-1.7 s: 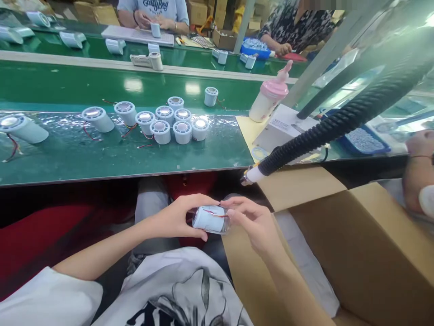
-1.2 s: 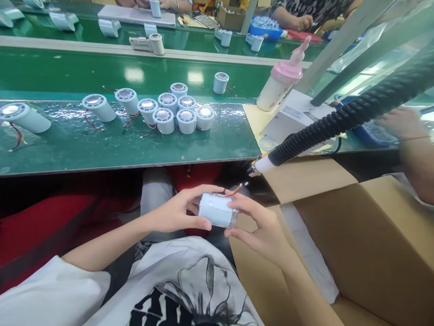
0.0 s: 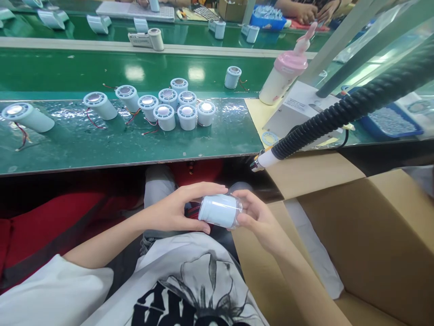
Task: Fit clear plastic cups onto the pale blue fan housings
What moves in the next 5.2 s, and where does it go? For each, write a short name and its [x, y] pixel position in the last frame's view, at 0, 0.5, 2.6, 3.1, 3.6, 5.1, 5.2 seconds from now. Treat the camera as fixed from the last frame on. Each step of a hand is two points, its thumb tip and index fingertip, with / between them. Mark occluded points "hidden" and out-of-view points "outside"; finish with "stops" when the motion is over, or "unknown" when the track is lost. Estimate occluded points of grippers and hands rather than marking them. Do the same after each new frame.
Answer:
pale blue fan housing: [218, 210] [218, 213] [221, 35] [232, 66] stops
pale blue fan housing: [206, 113] [206, 113] [206, 113] [206, 113] [212, 128] [216, 202] [218, 204]
left hand: [208, 234]/[226, 190] [207, 235]/[227, 193] [226, 45]/[216, 31] [223, 69]/[213, 69] [217, 137]/[213, 125] [218, 222]/[227, 193] [218, 224]/[230, 194]
right hand: [235, 214]/[231, 199] [237, 198]/[227, 207] unknown

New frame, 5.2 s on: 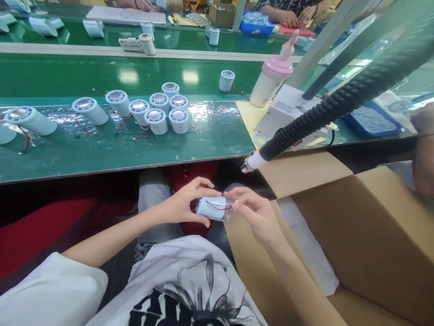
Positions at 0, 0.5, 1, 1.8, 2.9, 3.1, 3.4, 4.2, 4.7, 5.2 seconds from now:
pale blue fan housing: [211, 207] [213, 207] [211, 207] [214, 218] [213, 221] [213, 221] [226, 190] [227, 181] [222, 209] [220, 215]
clear plastic cup: [222, 209] [221, 206] [218, 209] [223, 219] [222, 223] [221, 223] [232, 195] [235, 186] [234, 212] [232, 218]
left hand: [211, 227]/[222, 196] [216, 226]/[221, 194] [209, 221]/[215, 192] [205, 242]/[222, 197] [200, 245]/[222, 201] [200, 245]/[221, 199] [223, 198]/[228, 166] [227, 186]/[234, 159] [215, 230]/[233, 189] [207, 237]/[229, 195]
right hand: [231, 202]/[235, 212] [222, 207]/[223, 212] [221, 226]/[219, 209] [227, 235]/[227, 207] [229, 219]/[225, 210] [231, 215]/[225, 210] [243, 193]/[236, 188] [243, 187]/[237, 178] [234, 228]/[240, 204] [236, 230]/[234, 204]

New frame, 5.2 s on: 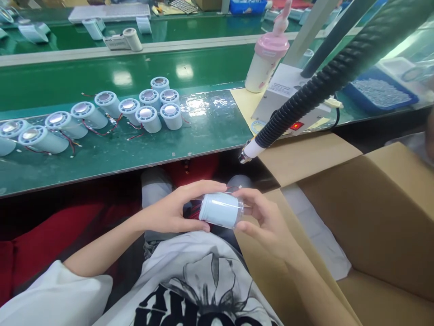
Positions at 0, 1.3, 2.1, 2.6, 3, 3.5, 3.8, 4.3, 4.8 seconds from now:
pale blue fan housing: [219, 209] [216, 217] [218, 199] [236, 168] [223, 184] [217, 203] [217, 208] [217, 215] [217, 225]
clear plastic cup: [230, 211] [227, 219] [226, 203] [240, 172] [230, 188] [225, 204] [224, 209] [223, 218] [223, 226]
left hand: [206, 232]/[225, 189] [202, 241]/[222, 195] [212, 216]/[223, 179] [231, 174]/[240, 155] [215, 198]/[226, 166] [206, 224]/[220, 181] [206, 230]/[219, 185] [208, 239]/[221, 188] [208, 255]/[220, 200]
right hand: [235, 223]/[232, 197] [230, 194]/[214, 218] [225, 216]/[229, 192] [232, 184]/[242, 166] [227, 205]/[231, 176] [230, 217]/[226, 187] [230, 221]/[224, 191] [226, 235]/[229, 207] [235, 249]/[227, 202]

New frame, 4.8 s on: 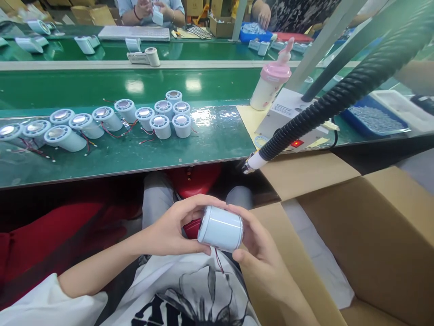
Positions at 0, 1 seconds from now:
right hand: [237, 252]/[231, 208] [222, 253]/[226, 211]

